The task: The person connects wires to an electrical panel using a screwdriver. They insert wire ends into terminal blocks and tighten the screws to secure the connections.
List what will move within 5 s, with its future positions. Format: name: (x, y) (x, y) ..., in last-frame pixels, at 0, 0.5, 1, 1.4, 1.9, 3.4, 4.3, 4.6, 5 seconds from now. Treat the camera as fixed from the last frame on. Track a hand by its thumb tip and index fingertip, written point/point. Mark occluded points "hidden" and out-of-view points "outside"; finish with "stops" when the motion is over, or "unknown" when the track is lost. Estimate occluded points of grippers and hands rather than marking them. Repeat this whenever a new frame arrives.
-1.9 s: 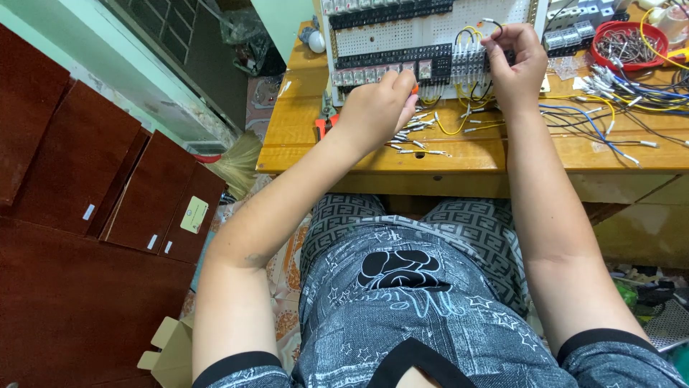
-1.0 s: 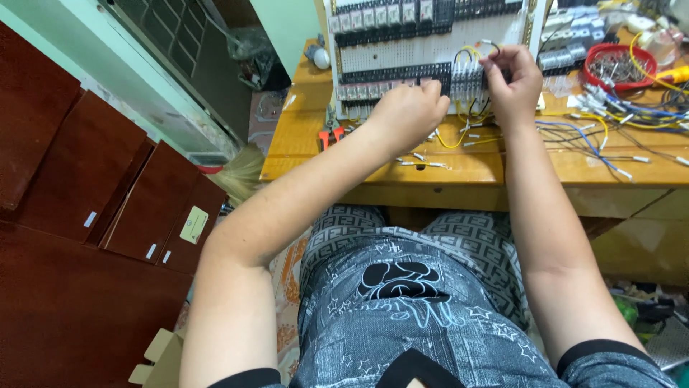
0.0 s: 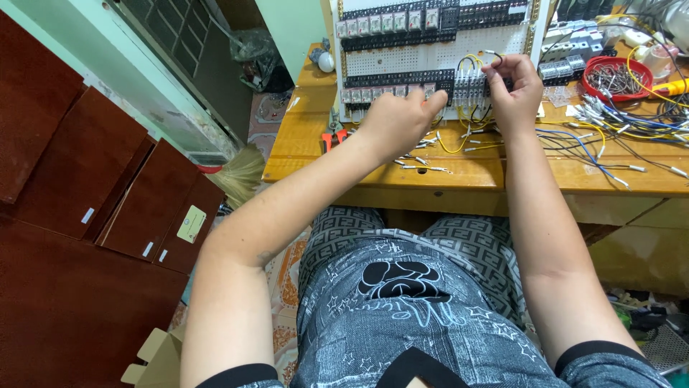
left hand: (424, 110)/(435, 99) (437, 107)/(428, 95) (436, 115)/(447, 83) (439, 123)/(430, 106) (421, 115)/(421, 113) (410, 113)/(429, 102) (421, 115)/(428, 111) (428, 117)/(441, 105) (439, 109)/(443, 90)

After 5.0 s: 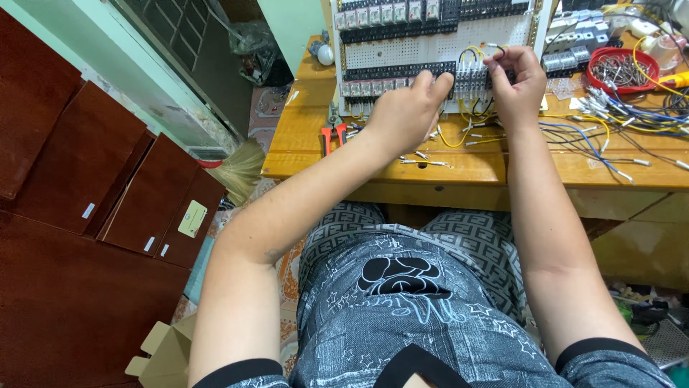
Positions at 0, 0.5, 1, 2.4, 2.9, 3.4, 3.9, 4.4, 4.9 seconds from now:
left hand: (440, 103)/(444, 84) (449, 114)/(430, 103) (431, 100)/(447, 78) (412, 111)/(420, 88) (420, 95)/(431, 86) (437, 110)/(435, 81) (408, 107)/(413, 110) (426, 104)/(404, 111) (413, 106)/(396, 110)

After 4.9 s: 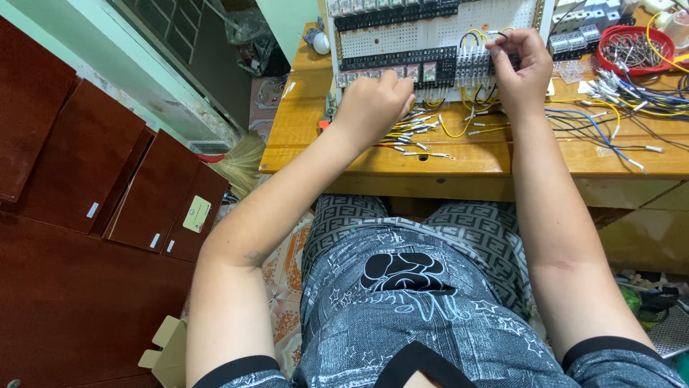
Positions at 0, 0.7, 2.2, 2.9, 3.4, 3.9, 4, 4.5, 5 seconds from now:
left hand: (412, 94)/(394, 99) (399, 87)/(411, 88) (403, 93)/(424, 75) (403, 92)/(393, 91) (412, 99)/(410, 101) (419, 92)/(406, 76) (412, 90)/(409, 87) (416, 92)/(409, 74) (412, 95)/(406, 81)

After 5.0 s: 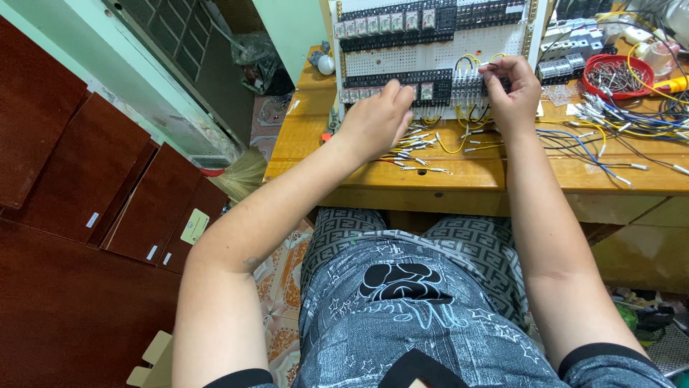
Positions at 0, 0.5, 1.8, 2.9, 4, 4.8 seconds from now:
orange and blue screwdriver: hidden hidden hidden hidden (306, 65) (321, 68)
short black wire with white ferrules: (497, 66) (495, 68) (496, 68) (496, 67) (506, 73) (576, 71)
left hand: (411, 113)/(406, 101) (407, 111)/(393, 113) (394, 102)/(406, 96) (420, 109)/(409, 75) (311, 88)/(307, 74) (321, 86)/(323, 84)
right hand: (485, 69)/(489, 68) (485, 70)/(489, 69) (487, 70)/(489, 68) (484, 69)/(488, 69) (496, 71)/(494, 68) (558, 62)/(552, 62)

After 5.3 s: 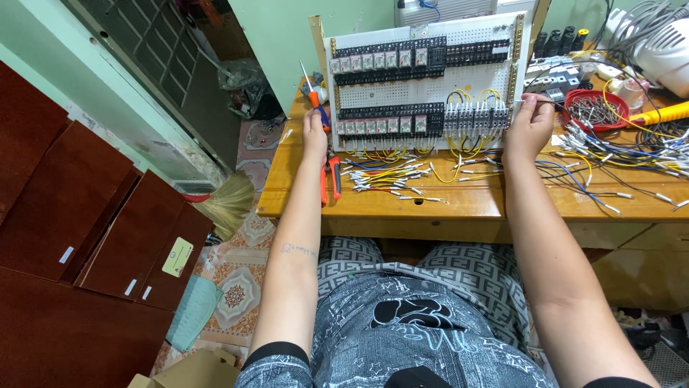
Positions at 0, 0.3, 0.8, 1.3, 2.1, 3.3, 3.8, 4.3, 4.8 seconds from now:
orange and blue screwdriver: (313, 97) (313, 99) (309, 104) (299, 118) (365, 169) hidden hidden hidden hidden
short black wire with white ferrules: (552, 102) (551, 101) (548, 105) (544, 109) (453, 147) (449, 137) (449, 135) (422, 115) (423, 115)
left hand: (316, 111)/(317, 109) (316, 114)/(318, 112) (312, 119)/(313, 117) (300, 135)/(296, 124) (360, 184)/(360, 174) (389, 149)/(391, 126) (382, 163)/(392, 136) (386, 157)/(391, 143) (382, 161)/(398, 125)
right hand: (535, 98)/(527, 98) (534, 98)/(525, 98) (533, 101)/(523, 101) (533, 104)/(526, 105) (434, 133)/(426, 127) (430, 126)/(418, 120) (431, 125)/(419, 120) (416, 108)/(406, 111) (416, 107)/(407, 109)

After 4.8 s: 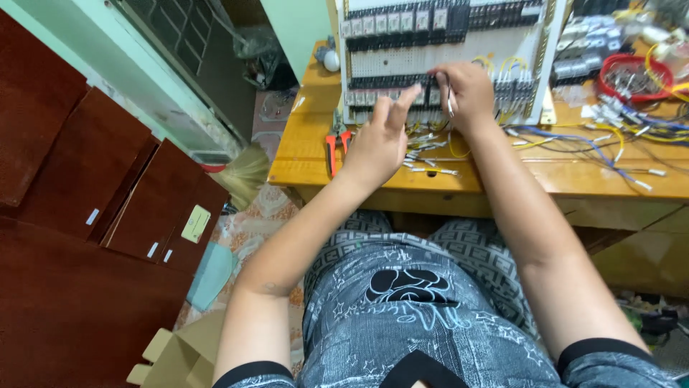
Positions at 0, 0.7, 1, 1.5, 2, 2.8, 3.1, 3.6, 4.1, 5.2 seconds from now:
left hand: (398, 130)/(417, 90) (403, 141)/(418, 97) (411, 124)/(400, 123) (402, 122)/(403, 106) (403, 116)/(394, 96) (387, 124)/(382, 120) (390, 126)/(389, 118) (384, 125)/(383, 116) (372, 129)/(383, 127) (375, 133)/(384, 121)

